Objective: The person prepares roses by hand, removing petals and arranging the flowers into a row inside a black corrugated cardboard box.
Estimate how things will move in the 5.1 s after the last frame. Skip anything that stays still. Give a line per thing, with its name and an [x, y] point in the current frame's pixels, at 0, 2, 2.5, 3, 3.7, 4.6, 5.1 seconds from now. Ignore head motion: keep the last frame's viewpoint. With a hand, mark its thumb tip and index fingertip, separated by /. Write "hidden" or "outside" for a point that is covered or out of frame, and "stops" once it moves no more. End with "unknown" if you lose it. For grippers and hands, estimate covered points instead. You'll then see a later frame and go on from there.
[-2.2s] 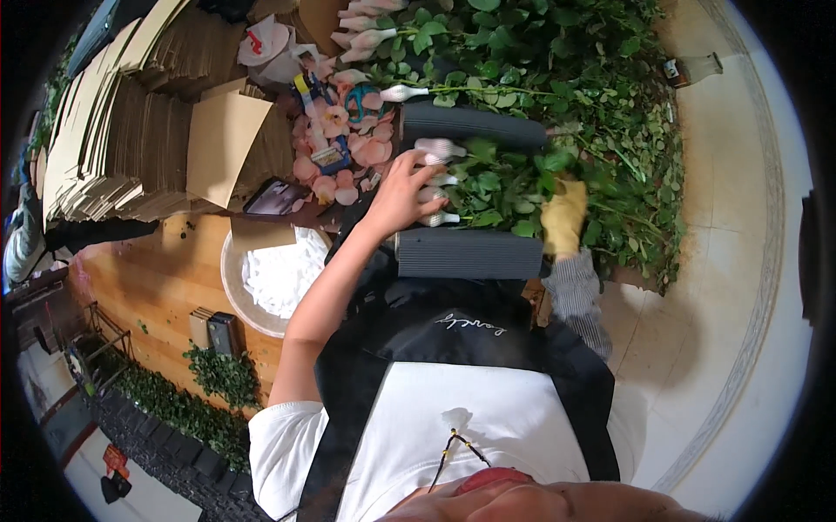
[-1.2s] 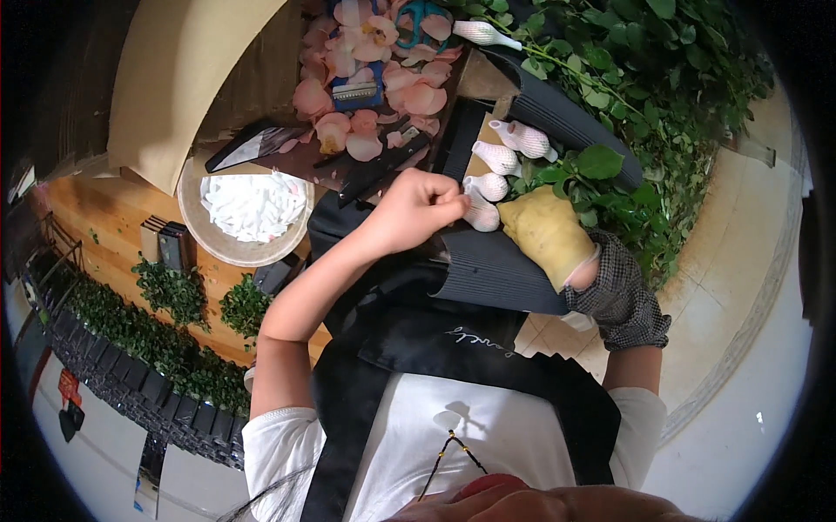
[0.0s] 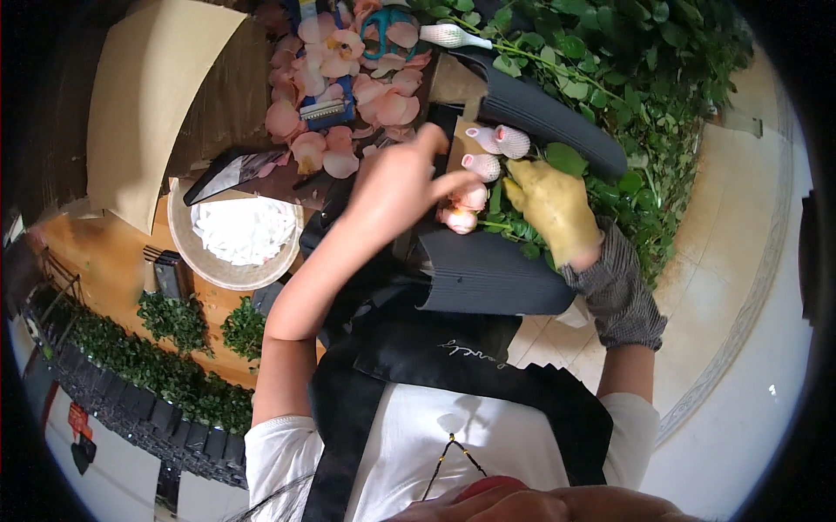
pink rose with leafy stem: [515, 144] [522, 138] [522, 136] [523, 134] [571, 207] [573, 239] [542, 218]
white foam net sleeve: [511, 141] [506, 139] [478, 149] [441, 165] hidden hidden hidden
left hand: [459, 168]/[424, 171] [508, 155]/[487, 147] [514, 150]/[509, 147] [420, 154]/[414, 170] [382, 245]/[378, 231] [542, 256]/[547, 246] [519, 241]/[533, 236]
right hand: [511, 184]/[514, 166] [538, 166]/[544, 144] [545, 162]/[547, 147] [537, 152]/[544, 145] [553, 213]/[545, 191] [551, 218]/[545, 200] [530, 208]/[535, 183]

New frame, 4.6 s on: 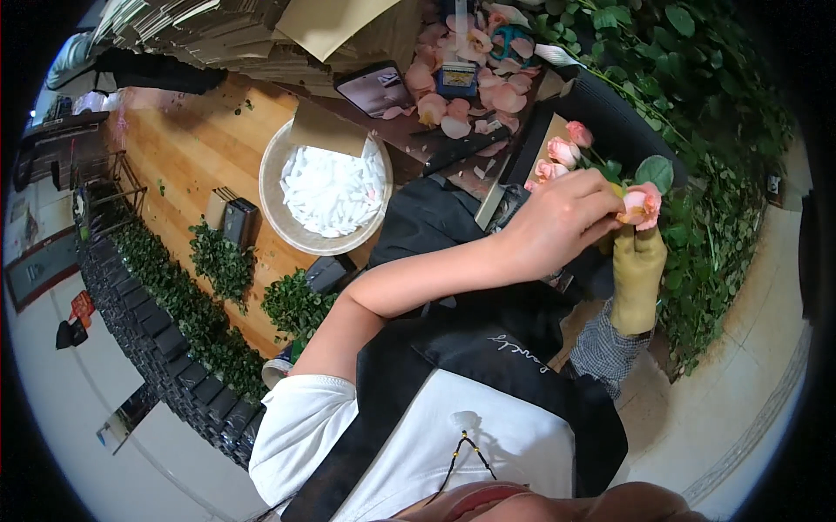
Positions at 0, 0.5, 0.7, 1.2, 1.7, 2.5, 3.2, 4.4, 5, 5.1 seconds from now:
pink rose with leafy stem: [640, 206] [612, 186] [617, 186] [601, 187] [612, 211] [708, 377] [719, 480] [471, 180] [476, 190] [479, 189]
pink rose petal: hidden hidden hidden [584, 184] [481, 188] hidden hidden hidden hidden hidden
left hand: [613, 226]/[618, 209] [595, 215]/[608, 204] [595, 211]/[606, 200] [576, 193]/[579, 183] [494, 128]/[478, 134] [478, 212]/[487, 192] [414, 214]/[396, 205] [474, 209]/[460, 166] [464, 208]/[479, 191] [467, 207]/[481, 190]
right hand: [623, 212]/[619, 199] [606, 200]/[612, 176] [605, 205]/[617, 182] [594, 216]/[608, 200] [606, 231]/[611, 211] [706, 340]/[725, 303] [698, 383]/[707, 376] [466, 218]/[475, 212] [456, 217]/[457, 226] [461, 217]/[460, 227]

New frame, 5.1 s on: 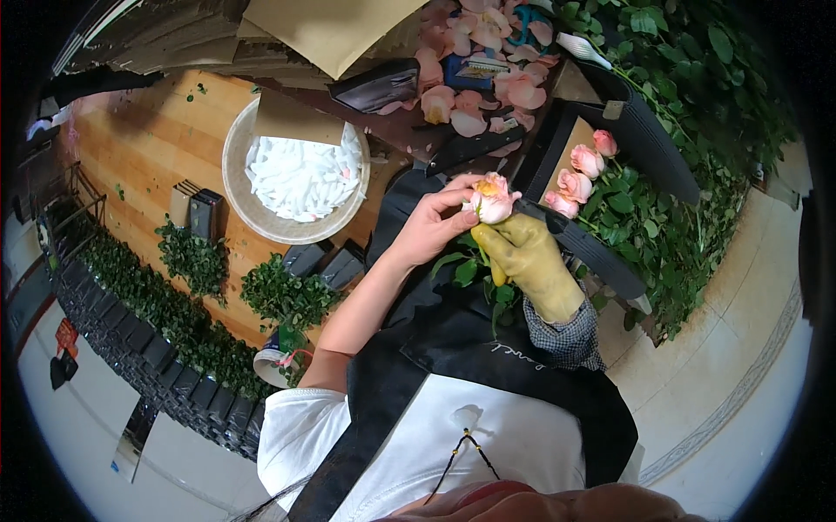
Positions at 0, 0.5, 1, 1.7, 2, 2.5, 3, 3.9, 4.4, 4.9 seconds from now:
pink rose with leafy stem: [491, 198] [475, 192] [471, 203] [494, 210] [494, 214] [489, 223] [495, 216] [501, 231] [507, 229] [497, 240]
pink rose petal: hidden hidden hidden hidden hidden hidden hidden [474, 263] [477, 253] [427, 143]
left hand: [480, 220]/[493, 198] [469, 224]/[455, 203] [464, 236]/[454, 211] [464, 239]/[454, 224] [457, 235]/[451, 230] [453, 251]/[455, 239] [463, 243]/[452, 229] [463, 240]/[455, 228] [470, 238]/[465, 228] [470, 240]/[471, 212]
right hand: [475, 233]/[471, 240] [475, 229]/[478, 228] [462, 242]/[462, 223] [471, 235]/[472, 221] [468, 242]/[468, 229] [473, 243]/[479, 226] [471, 239]/[479, 217] [472, 240]/[478, 218] [475, 239]/[484, 217] [464, 253]/[477, 226]

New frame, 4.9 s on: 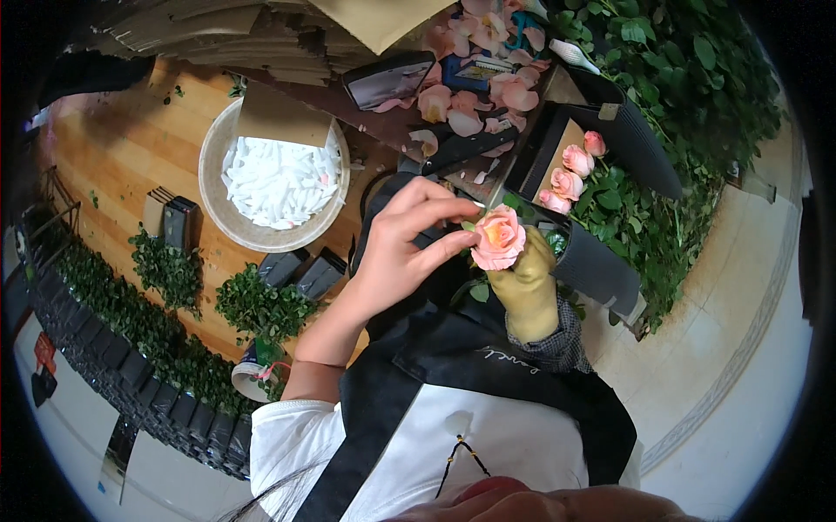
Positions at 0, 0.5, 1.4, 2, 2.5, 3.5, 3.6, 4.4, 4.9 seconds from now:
pink rose with leafy stem: [498, 238] [479, 265] [486, 249] [493, 256] [482, 261] [486, 276] [469, 269] [679, 219] [606, 150]
pink rose petal: hidden [485, 233] [455, 172] stops
left hand: [473, 238]/[473, 210] [474, 243]/[476, 235] [466, 257]/[457, 237] [469, 240]/[470, 228] [452, 232]/[455, 224] [493, 303]/[510, 274] [499, 309]/[503, 265] [507, 192]/[512, 181] [524, 170]/[526, 162]
right hand: [463, 252]/[476, 225] [463, 282]/[469, 266] [470, 259]/[475, 234] [471, 269]/[480, 239] [467, 263]/[476, 244] [485, 301]/[484, 279] [534, 327]/[539, 294] [681, 299]/[687, 280] [633, 250]/[636, 225]

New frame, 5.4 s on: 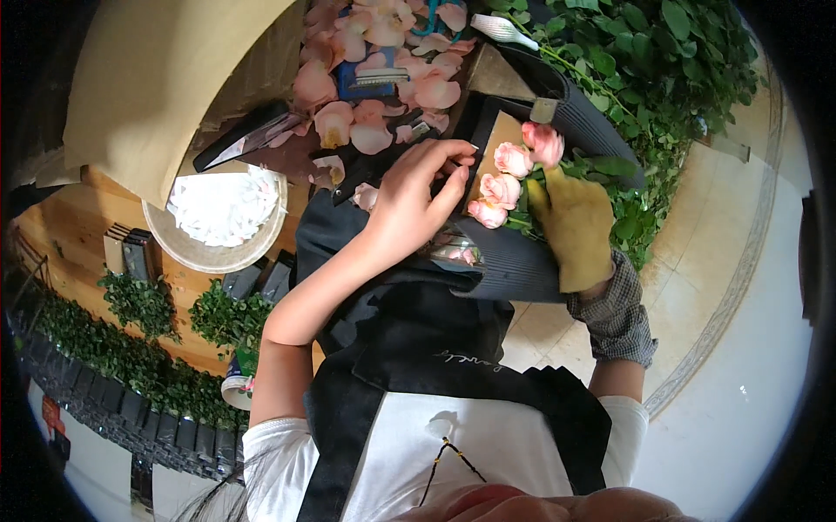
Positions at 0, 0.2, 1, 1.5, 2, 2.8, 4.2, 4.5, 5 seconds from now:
pink rose with leafy stem: [500, 189] [500, 189] [500, 189] [500, 189] [500, 189] [500, 189] [536, 192] [539, 215] [547, 200]
left hand: [461, 171]/[466, 148] [467, 166]/[470, 147] [514, 183]/[514, 151] [486, 132]/[474, 127] [490, 179]/[509, 165] [446, 137]/[419, 149] [528, 206]/[531, 179] [530, 223]/[537, 203] [536, 203]/[536, 197]
right hand: [532, 182]/[546, 180] [528, 177]/[539, 175] [541, 200]/[535, 188] [539, 200]/[528, 184] [525, 191]/[531, 183] [527, 186]/[532, 173] [547, 218]/[541, 207] [527, 228]/[521, 201] [527, 208]/[528, 193]

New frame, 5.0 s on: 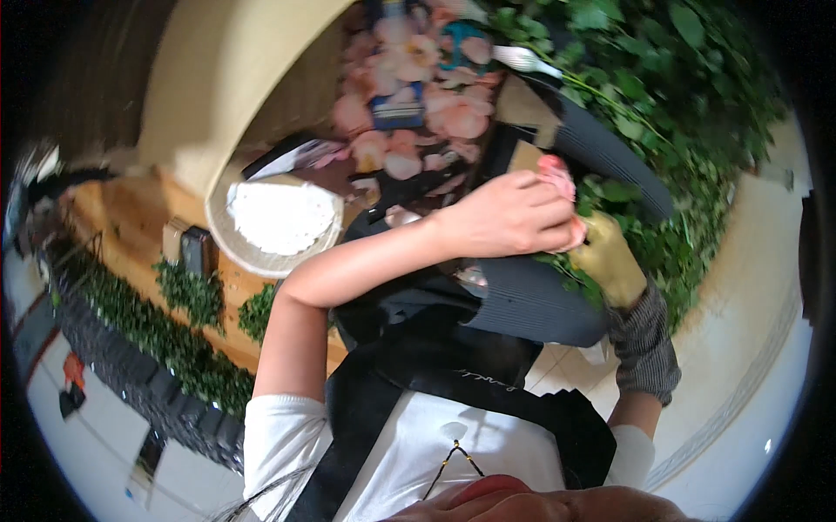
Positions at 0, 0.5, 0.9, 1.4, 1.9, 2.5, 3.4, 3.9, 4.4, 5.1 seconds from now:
pink rose with leafy stem: [514, 239] [514, 239] [514, 239] [523, 241] [586, 268] [591, 257] [586, 284] [574, 291] stops
left hand: [560, 234]/[559, 228] [564, 248]/[578, 243] [280, 316]/[274, 322] [303, 275]/[307, 278] [553, 279]/[588, 240] [569, 269]/[572, 245] [571, 269]/[573, 254] [562, 242]/[580, 232] [531, 242]/[538, 225] [585, 269]/[607, 260]
right hand: [559, 241]/[561, 226] [562, 231]/[559, 215] [560, 248]/[570, 238] [538, 258]/[554, 253] [573, 275]/[570, 250] [573, 271]/[586, 257] [567, 288]/[575, 269] [565, 289]/[570, 262] [572, 287]/[570, 262] [565, 291]/[571, 274]

